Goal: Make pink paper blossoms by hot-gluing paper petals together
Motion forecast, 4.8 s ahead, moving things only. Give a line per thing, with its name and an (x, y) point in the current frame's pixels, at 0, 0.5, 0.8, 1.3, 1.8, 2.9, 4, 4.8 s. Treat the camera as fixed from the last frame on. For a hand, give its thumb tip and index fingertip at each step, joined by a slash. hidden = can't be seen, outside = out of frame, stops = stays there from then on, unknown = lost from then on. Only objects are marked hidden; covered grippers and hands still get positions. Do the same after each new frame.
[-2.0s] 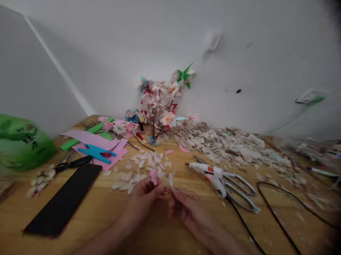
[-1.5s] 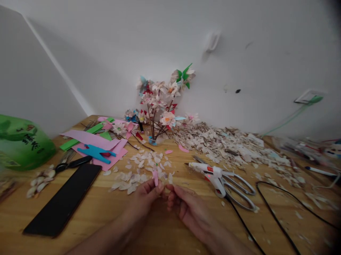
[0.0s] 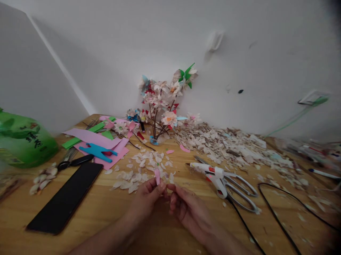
pink fringed paper flower center: (157, 176) (154, 172) (154, 174) (158, 175) (158, 178) (161, 185) (162, 184) (172, 200)
left hand: (167, 182)/(166, 192) (166, 178)/(165, 183) (166, 179)/(165, 184) (168, 183)/(168, 189) (168, 183)/(169, 191) (171, 190)/(167, 196) (168, 188)/(165, 199) (181, 207)/(176, 213)
right hand: (178, 184)/(170, 183) (178, 186)/(167, 185) (174, 188)/(163, 188) (179, 182)/(170, 182) (177, 183)/(175, 181) (174, 196)/(174, 201) (174, 200)/(172, 182) (176, 190)/(181, 175)

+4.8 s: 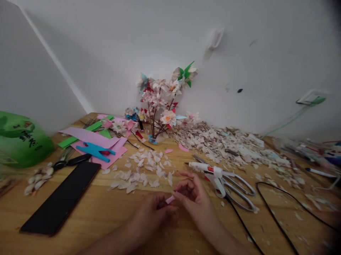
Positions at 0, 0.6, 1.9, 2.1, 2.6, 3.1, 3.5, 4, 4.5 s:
pink fringed paper flower center: (170, 200) (184, 189) (165, 197) (162, 196) (162, 190) (160, 193) (165, 193) (159, 200) (158, 202)
left hand: (180, 207)/(174, 213) (165, 185)/(162, 199) (168, 195)/(160, 184) (169, 198)/(165, 187) (161, 184)/(158, 177) (164, 181)/(161, 178) (167, 190)/(160, 179) (163, 200)/(168, 188) (161, 199)/(166, 180)
right hand: (175, 190)/(180, 175) (178, 188)/(182, 174) (162, 196)/(166, 172) (160, 197)/(166, 172) (168, 200)/(167, 177) (167, 190)/(169, 179) (170, 190)/(172, 190) (176, 190)/(170, 183) (176, 185)/(175, 178)

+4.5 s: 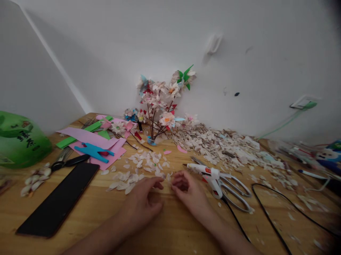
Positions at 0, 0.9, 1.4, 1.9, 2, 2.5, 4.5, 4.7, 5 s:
white hot glue gun: (207, 173) (207, 173) (207, 174) (202, 181) (197, 192) stops
small whitish petal: (172, 184) (161, 187) (161, 184) (157, 179) stops
left hand: (160, 200)/(165, 181) (163, 186)/(154, 174) (163, 185)/(157, 170) (158, 178)/(151, 166) (158, 177)/(149, 166) (157, 176)/(147, 167) (157, 175)/(146, 169) stops
right hand: (174, 186)/(174, 180) (191, 196)/(186, 194) (212, 188)/(217, 183) (192, 185)/(192, 185) (186, 197)/(188, 199) (185, 196)/(185, 195) (186, 198)/(184, 196) (186, 196)/(186, 200) (187, 195)/(186, 198)

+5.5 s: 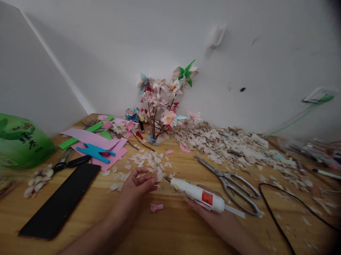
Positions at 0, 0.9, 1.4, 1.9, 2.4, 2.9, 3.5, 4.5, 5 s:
pink fringed paper flower center: (157, 208) (157, 208) (157, 208) (160, 207) (167, 209) (169, 213) (170, 214) (168, 207) (170, 204)
white hot glue gun: (199, 195) (204, 174) stops
small whitish petal: (159, 178) (153, 174) (152, 172) (156, 176) (162, 189) hidden hidden (169, 199) (169, 196)
left hand: (158, 177)/(146, 170) (151, 172)/(142, 168) (150, 170)/(141, 167) (155, 179)/(146, 169) (158, 190)/(159, 183) (160, 209)/(172, 215) (162, 212)/(169, 217) (165, 214)/(167, 181) (161, 216)/(165, 177)
right hand: (190, 198)/(190, 199) (198, 178)/(197, 173) (207, 189)/(215, 173) (172, 206)/(165, 187) (182, 208)/(178, 190) (188, 213)/(178, 198) (188, 215)/(171, 215) (173, 211)/(188, 189) (174, 209)/(187, 191)

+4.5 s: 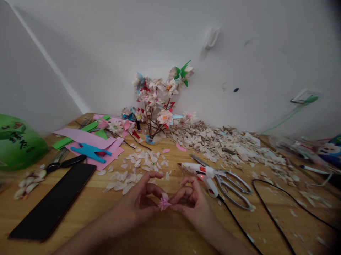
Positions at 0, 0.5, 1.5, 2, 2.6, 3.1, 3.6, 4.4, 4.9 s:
pink fringed paper flower center: (164, 204) (166, 201) (166, 197) (161, 198) (135, 165) (155, 203) (156, 209) stops
small whitish petal: (165, 196) (166, 194) (163, 193) (161, 192) hidden hidden (159, 216) stops
left hand: (161, 211)/(163, 179) (157, 212)/(162, 175) (161, 190)/(156, 174) (168, 199)/(165, 183) (142, 167)/(135, 155) (154, 206)/(165, 186) (141, 185)/(151, 167) (139, 186)/(154, 170) (143, 179)/(148, 164)
right hand: (169, 208)/(183, 187) (170, 206)/(183, 188) (172, 196)/(177, 197) (172, 199)/(174, 198) (175, 197)/(176, 188) (181, 195)/(177, 199) (213, 191)/(218, 186) (196, 181)/(194, 179) (197, 178)/(195, 175)

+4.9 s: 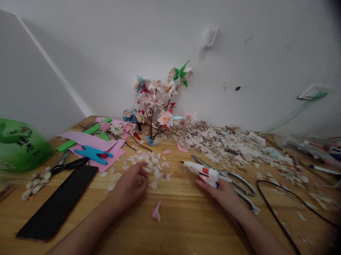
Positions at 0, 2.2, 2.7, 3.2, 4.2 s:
white hot glue gun: (203, 171) (190, 196) (191, 194) (202, 175) (202, 173)
small whitish petal: (146, 178) (155, 184) (155, 184) (151, 180) (152, 186)
left hand: (143, 180)/(148, 166) (151, 186)/(154, 168) (151, 185)/(153, 167) (147, 181)/(148, 162) (149, 184)/(149, 164)
right hand: (198, 179)/(196, 176) (185, 204)/(185, 201) (187, 202)/(187, 197) (197, 180)/(196, 177) (167, 206)/(160, 212)

